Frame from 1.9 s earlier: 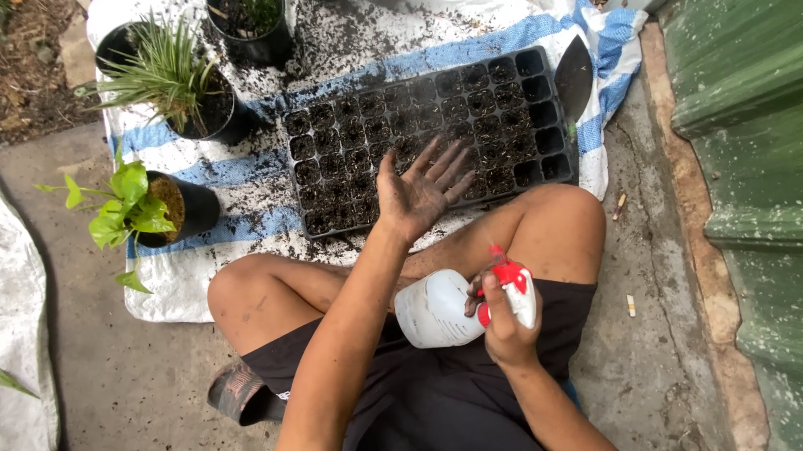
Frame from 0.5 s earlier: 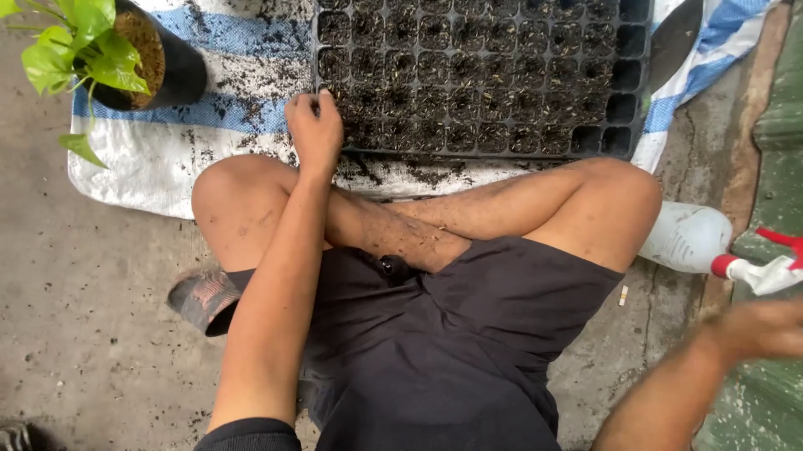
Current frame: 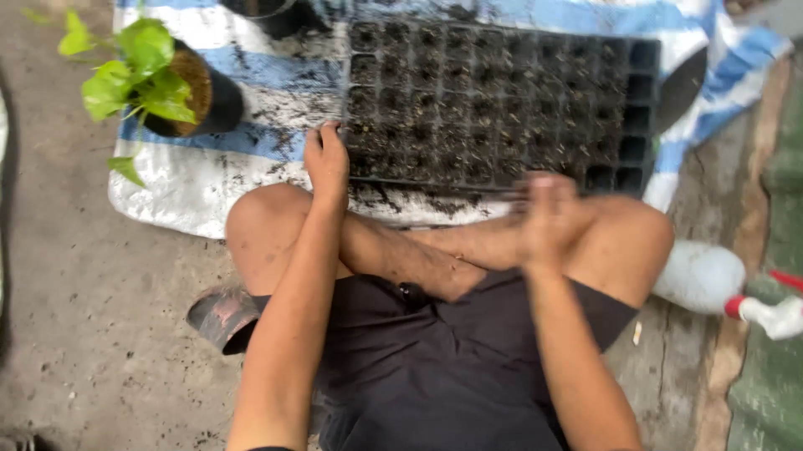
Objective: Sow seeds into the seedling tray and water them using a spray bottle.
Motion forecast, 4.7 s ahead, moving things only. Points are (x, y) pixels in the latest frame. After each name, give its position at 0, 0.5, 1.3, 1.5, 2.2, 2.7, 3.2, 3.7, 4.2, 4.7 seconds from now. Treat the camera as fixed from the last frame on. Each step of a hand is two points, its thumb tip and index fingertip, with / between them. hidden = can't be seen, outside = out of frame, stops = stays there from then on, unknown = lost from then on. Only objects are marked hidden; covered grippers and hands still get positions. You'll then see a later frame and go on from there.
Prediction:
broad-leaf green plant in black pot: (176, 89) (176, 89) (253, 130) (251, 128) (253, 126) (261, 121) (265, 124) stops
left hand: (323, 126)/(336, 129) (195, 130)/(210, 138) (245, 171)/(253, 170) (256, 166)/(253, 168) (241, 168)/(230, 176) (280, 155)/(263, 159) (277, 152)/(262, 156) (276, 157)/(263, 156) (278, 167)/(261, 169) (269, 170)/(269, 169)
right hand: (541, 182)/(536, 188) (563, 172)/(550, 170) (364, 177)/(363, 174) (299, 156)/(307, 150) (302, 141)/(311, 145) (513, 117)/(523, 117) (517, 116)/(519, 113) (505, 107)/(503, 105) (301, 152)/(311, 147) (302, 146)/(308, 147)

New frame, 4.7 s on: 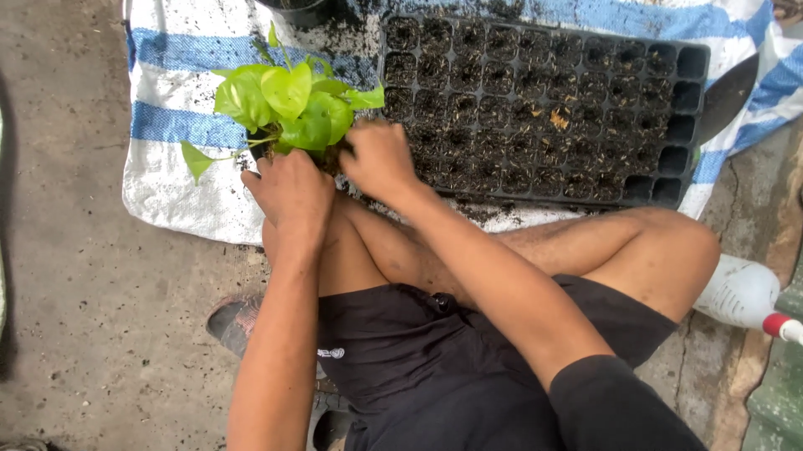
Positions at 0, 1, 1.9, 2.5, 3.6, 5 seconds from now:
left hand: (306, 177)/(304, 175) (400, 119)/(404, 103) (326, 177)/(307, 177) (314, 170)/(308, 174) (431, 115)/(427, 116) (308, 173)/(306, 175)
right hand: (342, 152)/(347, 153) (463, 113)/(470, 114) (339, 159)/(348, 154) (352, 145)/(354, 148) (494, 117)/(500, 114) (353, 142)/(355, 145)

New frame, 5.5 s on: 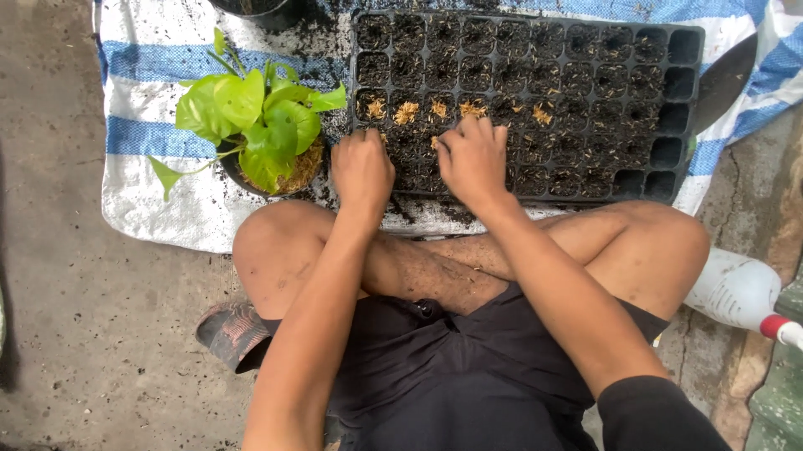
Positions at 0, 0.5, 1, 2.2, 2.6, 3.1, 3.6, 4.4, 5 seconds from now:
left hand: (377, 148)/(372, 148) (384, 162)/(368, 145) (287, 183)/(271, 187) (372, 179)/(364, 168) (370, 174)/(357, 178) (287, 184)/(273, 187) (270, 189)/(268, 189) (402, 170)/(395, 171) (295, 185)/(283, 191)
right hand: (437, 147)/(442, 146) (446, 144)/(447, 143) (304, 168)/(318, 163) (401, 148)/(412, 146) (371, 152)/(378, 145) (306, 166)/(313, 163) (301, 161)/(308, 159) (433, 180)/(440, 180) (320, 162)/(330, 158)

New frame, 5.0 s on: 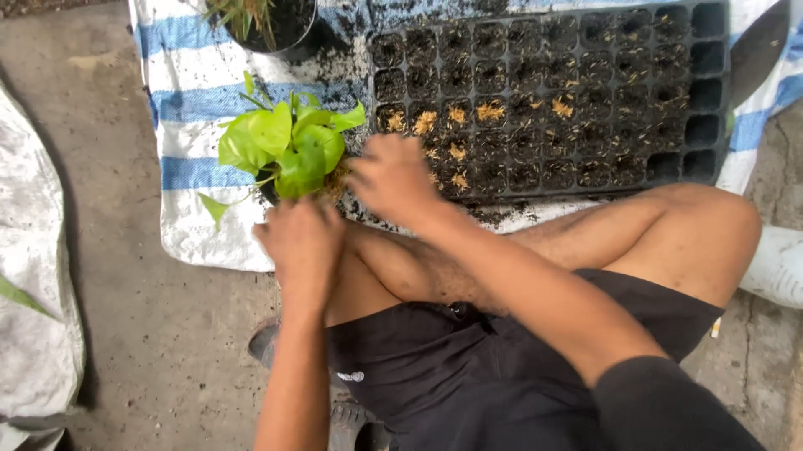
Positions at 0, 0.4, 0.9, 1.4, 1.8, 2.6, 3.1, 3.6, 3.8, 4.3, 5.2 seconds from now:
left hand: (329, 200)/(319, 206) (308, 199)/(301, 200) (398, 191)/(389, 196) (491, 183)/(485, 178) (415, 185)/(405, 185) (327, 195)/(304, 205) (321, 195)/(309, 203) (319, 204)/(306, 208) (425, 194)/(416, 201) (521, 186)/(511, 184) (310, 206)/(286, 210)
right hand: (351, 176)/(360, 172) (333, 181)/(339, 181) (473, 138)/(479, 141) (490, 150)/(500, 147) (490, 133)/(494, 126) (334, 176)/(337, 172) (472, 132)/(479, 128) (530, 151)/(534, 150) (531, 148)/(543, 143) (581, 120)/(574, 118) (345, 165)/(348, 178)

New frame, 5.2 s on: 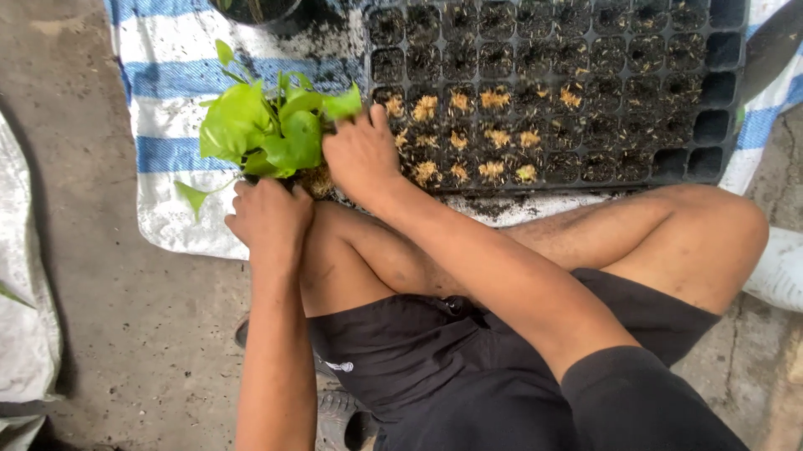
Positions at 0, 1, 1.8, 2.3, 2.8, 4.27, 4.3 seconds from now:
left hand: (301, 193)/(274, 196) (374, 176)/(357, 182) (515, 114)/(496, 104) (328, 197)/(314, 202) (315, 191)/(299, 194) (515, 187)/(498, 188) (512, 186)/(496, 188)
right hand: (339, 150)/(342, 164) (569, 134)/(574, 135) (557, 135)/(565, 132) (330, 168)/(340, 166) (331, 164)/(338, 161) (598, 162)/(601, 159) (604, 157)/(607, 154)

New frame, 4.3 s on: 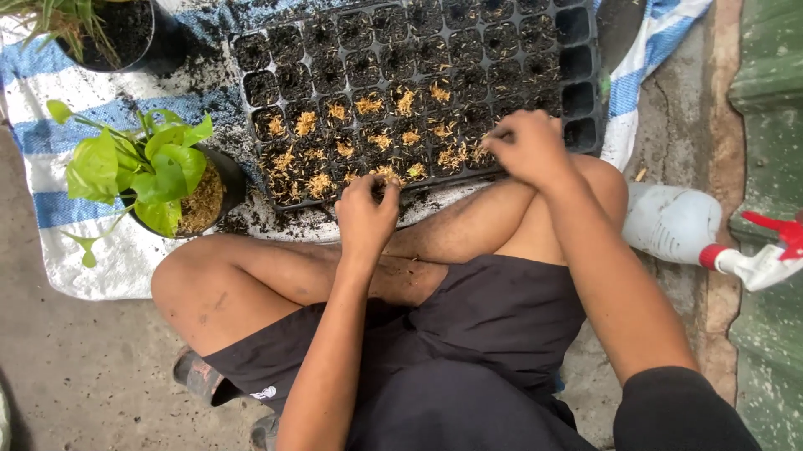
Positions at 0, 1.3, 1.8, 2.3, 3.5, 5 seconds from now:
left hand: (396, 183)/(387, 187) (367, 165)/(367, 162) (227, 190)/(232, 193) (209, 209)/(201, 217) (211, 217)/(199, 220) (423, 188)/(423, 201)
right hand: (484, 142)/(489, 138) (491, 81)/(482, 64) (517, 73)/(512, 65) (515, 90)/(510, 81) (224, 197)/(228, 193) (515, 144)/(521, 148)

